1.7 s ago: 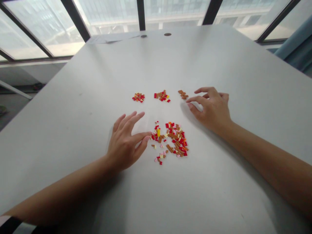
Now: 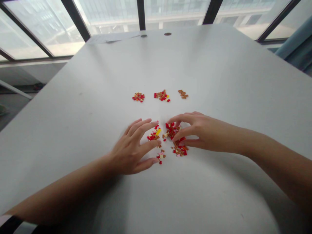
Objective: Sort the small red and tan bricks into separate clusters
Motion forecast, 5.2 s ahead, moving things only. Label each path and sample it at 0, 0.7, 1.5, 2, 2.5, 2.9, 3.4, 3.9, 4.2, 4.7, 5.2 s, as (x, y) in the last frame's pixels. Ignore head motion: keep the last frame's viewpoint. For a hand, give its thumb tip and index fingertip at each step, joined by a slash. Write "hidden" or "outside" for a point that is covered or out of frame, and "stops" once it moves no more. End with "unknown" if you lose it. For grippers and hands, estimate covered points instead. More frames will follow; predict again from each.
flat tan brick: hidden hidden hidden (188, 105) (186, 100) (186, 98) stops
left hand: (156, 157)/(160, 143) (157, 157)/(160, 146) (156, 154)/(159, 146) (153, 153)/(157, 148) stops
right hand: (180, 141)/(174, 145) (178, 143)/(173, 145) (176, 141)/(175, 145) (189, 105)/(185, 107) (192, 102)/(186, 103) (196, 103)/(187, 99) (184, 120)/(176, 130) (177, 131)/(174, 135) (172, 135)/(174, 135) (171, 137)/(168, 138) (174, 125)/(173, 125)

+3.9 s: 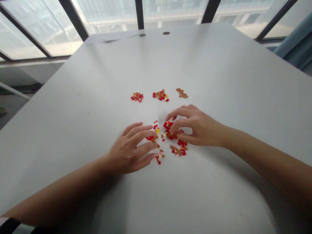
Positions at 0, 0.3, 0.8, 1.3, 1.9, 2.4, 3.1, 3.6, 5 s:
small red brick: (165, 124) (165, 124) (165, 124) (165, 124) (169, 123) (180, 107) (186, 102) (181, 97) (181, 97)
right hand: (175, 131)/(173, 136) (171, 136)/(172, 135) (169, 137)/(167, 139) (173, 125)/(171, 125) (170, 124)/(169, 125) (182, 108)/(179, 109) (193, 99)/(185, 100) (197, 100)/(186, 101) (191, 103)/(182, 103)

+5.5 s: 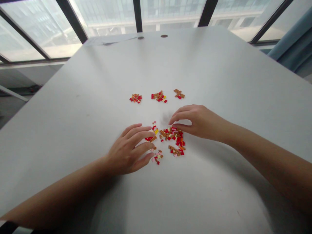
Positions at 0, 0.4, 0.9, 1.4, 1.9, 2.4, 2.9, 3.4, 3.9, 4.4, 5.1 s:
small red brick: hidden hidden hidden hidden hidden hidden hidden (179, 138) (183, 109) (190, 90) (185, 84)
left hand: (151, 151)/(155, 148) (145, 138)/(148, 136) (143, 137)/(148, 135) (151, 146)/(158, 133) (156, 153)/(163, 132) (154, 154)/(159, 134) (153, 151)/(155, 132) (154, 151)/(155, 132) (153, 155)/(154, 135) (154, 154)/(155, 135) (154, 153)/(155, 134)
right hand: (173, 125)/(170, 127) (175, 126)/(172, 129) (181, 126)/(180, 130) (179, 131)/(177, 133) (179, 130)/(178, 132) (181, 133)/(180, 137) (181, 134)/(181, 142) (185, 136)/(180, 142) (185, 109)/(182, 111) (193, 97)/(189, 91) (191, 88)/(183, 87)

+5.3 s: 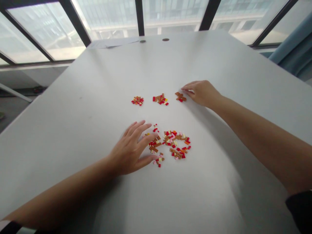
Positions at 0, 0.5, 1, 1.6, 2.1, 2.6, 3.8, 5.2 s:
small red brick: (182, 89) (186, 93) (185, 97) (183, 101) (183, 101) (183, 101) hidden hidden
left hand: (155, 155)/(156, 136) (155, 155)/(156, 136) (155, 155)/(157, 136) (154, 156)/(157, 137) (155, 159)/(158, 139) (160, 162)/(158, 135) (161, 159)/(153, 131) (159, 160)/(154, 132)
right hand: (187, 91)/(180, 91) (186, 94)/(186, 94) (188, 95)/(185, 94) (192, 109)/(185, 108) (183, 141)/(181, 148) (181, 149)/(182, 154) (176, 138)/(174, 141) (177, 137)/(176, 138)

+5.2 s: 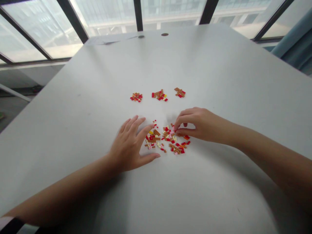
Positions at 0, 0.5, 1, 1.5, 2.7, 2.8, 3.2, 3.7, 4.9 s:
left hand: (158, 155)/(153, 126) (157, 155)/(151, 127) (157, 156)/(151, 127) (158, 155)/(152, 126) (158, 155)/(152, 127) (158, 155)/(152, 126) (157, 155)/(151, 127) (157, 156)/(151, 127) (158, 148)/(146, 121)
right hand: (176, 131)/(175, 132) (183, 133)/(182, 136) (187, 135)/(185, 137) (182, 137)/(181, 140) (179, 128)/(172, 131) (179, 127)/(172, 131) (179, 125)/(170, 126) (182, 129)/(167, 134) (179, 132)/(159, 133)

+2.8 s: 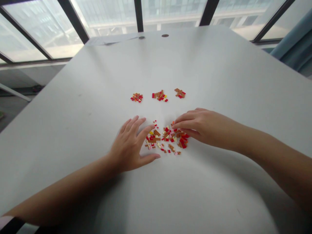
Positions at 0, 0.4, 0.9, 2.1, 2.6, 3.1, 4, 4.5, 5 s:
left hand: (159, 155)/(152, 127) (158, 156)/(152, 127) (158, 156)/(152, 127) (159, 148)/(147, 122) (160, 150)/(148, 121) (160, 151)/(149, 122) (161, 152)/(149, 122) (160, 152)/(148, 122) (157, 150)/(152, 120)
right hand: (180, 128)/(172, 132) (180, 126)/(171, 126) (182, 129)/(168, 134) (179, 133)/(159, 133) (179, 134)/(163, 138) (170, 143)/(159, 139) (167, 145)/(156, 137) (172, 132)/(161, 129) (176, 123)/(165, 121)

